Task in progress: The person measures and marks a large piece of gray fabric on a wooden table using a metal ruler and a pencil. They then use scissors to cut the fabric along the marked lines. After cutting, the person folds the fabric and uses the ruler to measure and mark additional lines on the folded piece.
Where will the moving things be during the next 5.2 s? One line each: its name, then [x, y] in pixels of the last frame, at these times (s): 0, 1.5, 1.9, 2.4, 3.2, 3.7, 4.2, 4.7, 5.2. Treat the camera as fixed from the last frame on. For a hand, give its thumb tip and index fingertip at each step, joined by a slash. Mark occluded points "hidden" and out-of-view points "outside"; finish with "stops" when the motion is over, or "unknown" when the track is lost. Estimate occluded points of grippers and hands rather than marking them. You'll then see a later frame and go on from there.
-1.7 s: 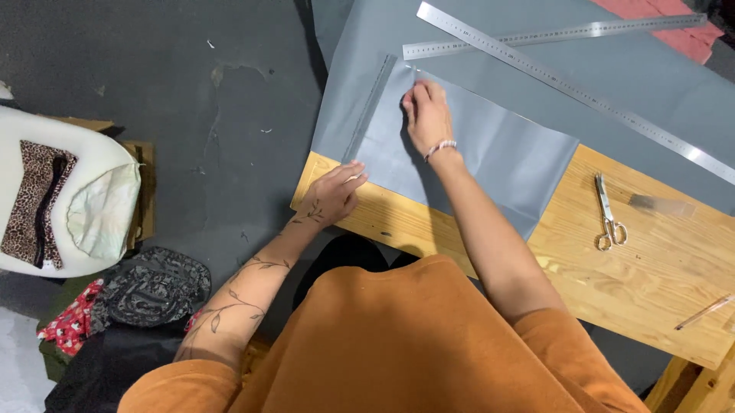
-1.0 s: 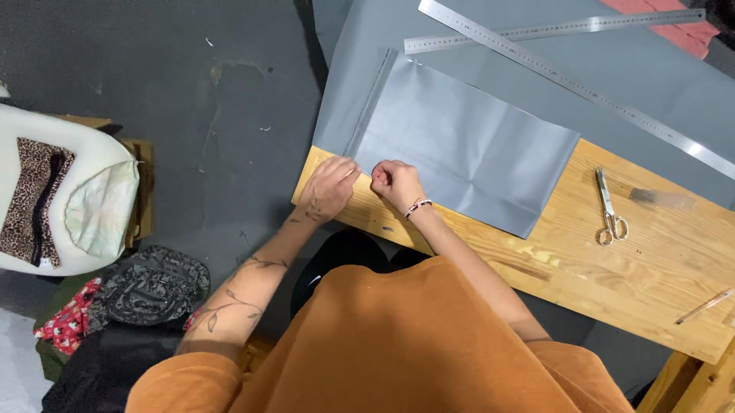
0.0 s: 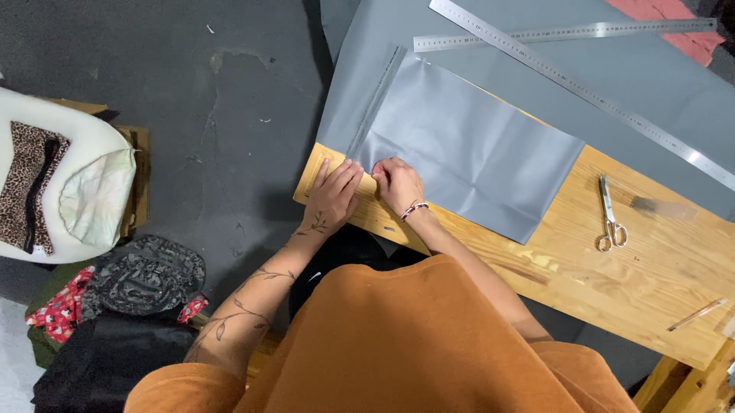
left hand: [353, 191]/[363, 171] [438, 91]/[438, 65] [416, 77]/[420, 59] [424, 60]/[425, 59] [423, 60]/[422, 55] [415, 72]/[426, 52] [412, 78]/[423, 50] [411, 80]/[422, 55] [411, 82]/[423, 56]
right hand: [374, 176]/[376, 176] [483, 161]/[495, 150] [424, 91]/[439, 64] [433, 78]/[436, 68] [436, 80]/[439, 69] [426, 66]/[433, 70] [429, 62]/[432, 59] [425, 69]/[425, 55] [434, 69]/[432, 57]

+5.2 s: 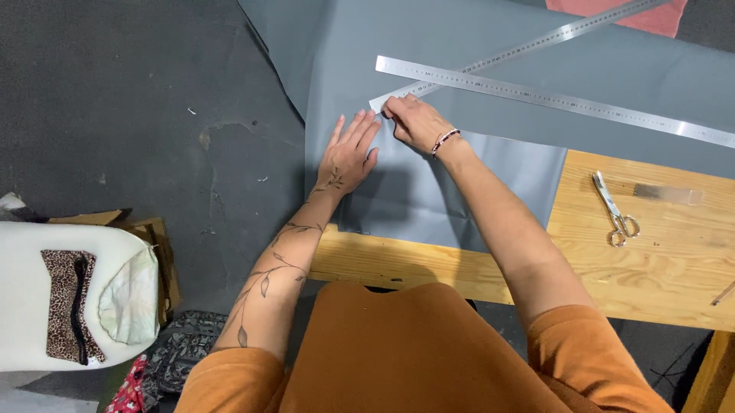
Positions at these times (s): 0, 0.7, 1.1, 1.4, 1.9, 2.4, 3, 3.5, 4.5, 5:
left hand: [376, 146]/[381, 121] [381, 150]/[390, 124] [394, 169]/[389, 123] [393, 171]/[390, 123] [394, 172]/[390, 124] [394, 173]/[390, 125] [393, 174]/[392, 129] [390, 173]/[390, 130] [383, 178]/[378, 154] [353, 230]/[354, 222]
right hand: [397, 124]/[391, 116] [380, 208]/[381, 201] [367, 229]/[374, 226] [374, 233]/[376, 226] [374, 239]/[373, 234] [375, 238]/[371, 233] [374, 234]/[372, 231] [389, 126]/[392, 124] [399, 128]/[393, 128] [399, 128]/[390, 129]

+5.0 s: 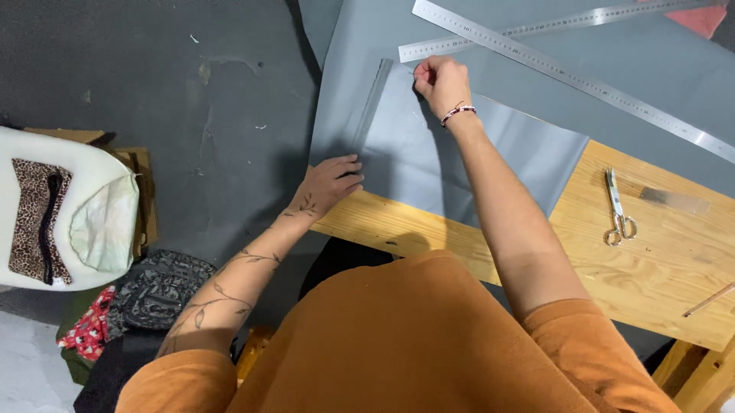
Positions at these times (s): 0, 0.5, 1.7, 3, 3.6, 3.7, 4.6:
left hand: [359, 185]/[361, 177] [400, 107]/[401, 90] [386, 95]/[397, 72] [363, 196]/[364, 183] [357, 205]/[358, 191] stops
right hand: [427, 85]/[418, 83] [421, 85]/[417, 82] [406, 75]/[409, 72] [411, 130]/[415, 133] [371, 195]/[374, 194] [371, 194]/[374, 194] [366, 189]/[370, 189]

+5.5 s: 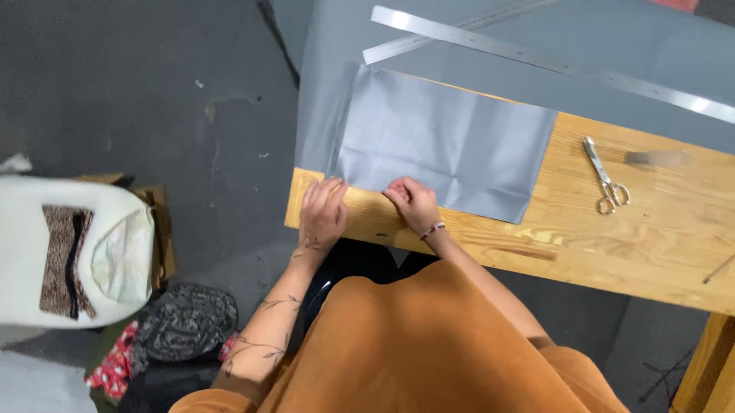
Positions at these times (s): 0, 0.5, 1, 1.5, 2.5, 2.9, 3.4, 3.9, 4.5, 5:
shorter metal ruler: [494, 18] [494, 18] [494, 18] [494, 18] [524, 9] [527, 6] [492, 105] [496, 125] [502, 120] [501, 121]
long metal ruler: [597, 77] [597, 77] [597, 77] [597, 77] [578, 100] [582, 101] [588, 96] stops
metal scissors: [604, 178] [604, 178] [604, 178] [604, 178] [604, 178] [604, 178] [605, 176] [599, 200] [628, 218] [628, 218]
clear tape roll: [657, 158] [657, 158] [657, 158] [657, 158] [657, 158] [657, 158] [657, 158] [657, 158] [674, 168] [670, 177]
left hand: [340, 200]/[347, 183] [363, 185]/[360, 180] [365, 186]/[363, 185] [452, 118]/[450, 101] [475, 34]/[480, 20] [512, 4]/[504, 6] [476, 106]/[455, 103] [495, 124]/[469, 117] [511, 111]/[495, 105] [443, 115]/[413, 91]
right hand: [384, 192]/[392, 191] [442, 204]/[447, 205] [453, 212]/[454, 208] [594, 200]/[597, 195] [505, 107]/[517, 78] [531, 98]/[537, 85] [606, 172]/[621, 173] [599, 200]/[606, 197] [629, 174]/[687, 167] [639, 169]/[665, 174]

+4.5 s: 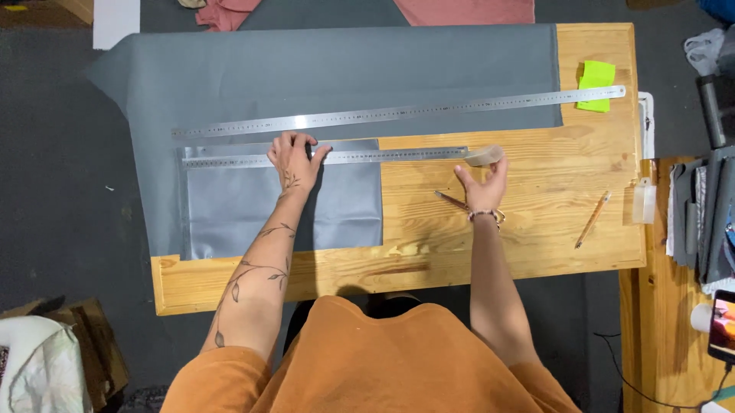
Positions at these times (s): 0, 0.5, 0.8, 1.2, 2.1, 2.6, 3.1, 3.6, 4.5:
shorter metal ruler: [326, 157] [328, 158] [333, 157] [334, 157] [335, 152] [336, 151] stops
clear tape roll: [485, 156] [500, 161] stops
left hand: [327, 148]/[311, 147] [266, 169]/[226, 157] [266, 167]/[231, 155] [267, 168]/[233, 153] [267, 167]/[236, 151] [270, 174]/[237, 153] [389, 178]/[387, 144] [402, 183]/[395, 143] [424, 254]/[419, 212]
right hand: [454, 171]/[496, 152] [478, 161]/[499, 159] [452, 181]/[473, 182] [387, 159]/[390, 148] [364, 168]/[361, 149] [348, 182]/[364, 149] [347, 211]/[370, 180] [424, 225]/[432, 206] [560, 206]/[575, 200]

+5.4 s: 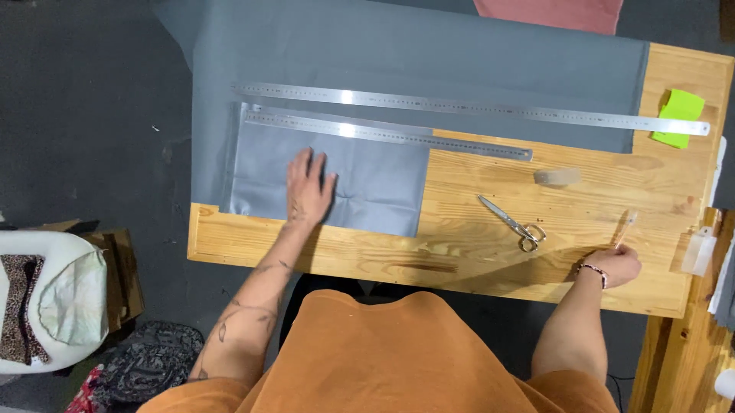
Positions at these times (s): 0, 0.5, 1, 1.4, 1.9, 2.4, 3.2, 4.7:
orange pencil: [620, 237] [446, 185] [441, 166] [443, 164] [459, 155] stops
left hand: [333, 173]/[322, 154] [300, 132]/[272, 115] [299, 127]/[272, 107] [301, 126]/[271, 108] [301, 125]/[273, 108] [304, 122]/[275, 105] [297, 127]/[273, 107] [302, 128]/[279, 107]
right hand: [622, 254]/[617, 245] [447, 170]/[458, 166] [427, 160]/[439, 144] [431, 159]/[438, 141] [445, 148]/[448, 136] stops

